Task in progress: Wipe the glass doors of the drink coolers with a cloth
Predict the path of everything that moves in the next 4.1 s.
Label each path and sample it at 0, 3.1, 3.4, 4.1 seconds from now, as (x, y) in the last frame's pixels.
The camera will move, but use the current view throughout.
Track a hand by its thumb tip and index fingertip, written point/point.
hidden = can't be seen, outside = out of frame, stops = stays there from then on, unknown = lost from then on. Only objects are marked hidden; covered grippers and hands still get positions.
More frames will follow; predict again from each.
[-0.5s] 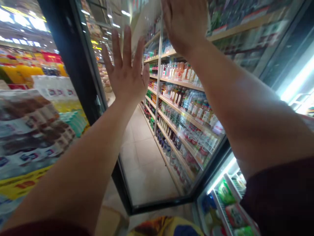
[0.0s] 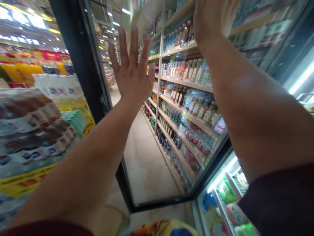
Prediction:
pale patterned cleaning cloth: (225, 10) (280, 3) (285, 5) (280, 22)
left hand: (157, 66)/(150, 37) (158, 68)/(153, 34) (163, 69)/(158, 32) (156, 66)/(150, 36)
right hand: outside outside (279, 7)/outside (274, 9)/outside

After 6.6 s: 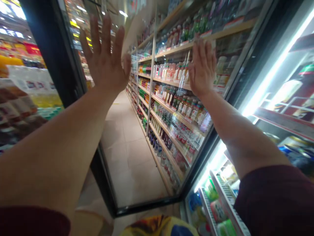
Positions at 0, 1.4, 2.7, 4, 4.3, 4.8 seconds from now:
pale patterned cleaning cloth: (206, 52) (204, 62) (204, 67) (190, 95) (194, 90) (161, 52)
left hand: (127, 61)/(122, 28) (132, 61)/(123, 28) (130, 62)/(123, 30) (130, 60)/(123, 28) (133, 63)/(120, 28) (132, 58)/(122, 29)
right hand: (192, 65)/(195, 45) (190, 70)/(196, 54) (192, 78)/(195, 61) (181, 104)/(177, 91) (183, 97)/(184, 82) (152, 67)/(144, 46)

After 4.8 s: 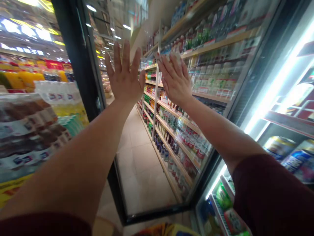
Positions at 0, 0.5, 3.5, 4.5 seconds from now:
pale patterned cleaning cloth: (172, 65) (170, 13) (157, 48) (156, 36)
left hand: (148, 72)/(139, 48) (148, 73)/(140, 49) (154, 75)/(148, 55) (157, 72)/(167, 54)
right hand: (164, 79)/(157, 61) (166, 40)/(155, 15) (183, 38)/(198, 22) (185, 36)/(204, 16)

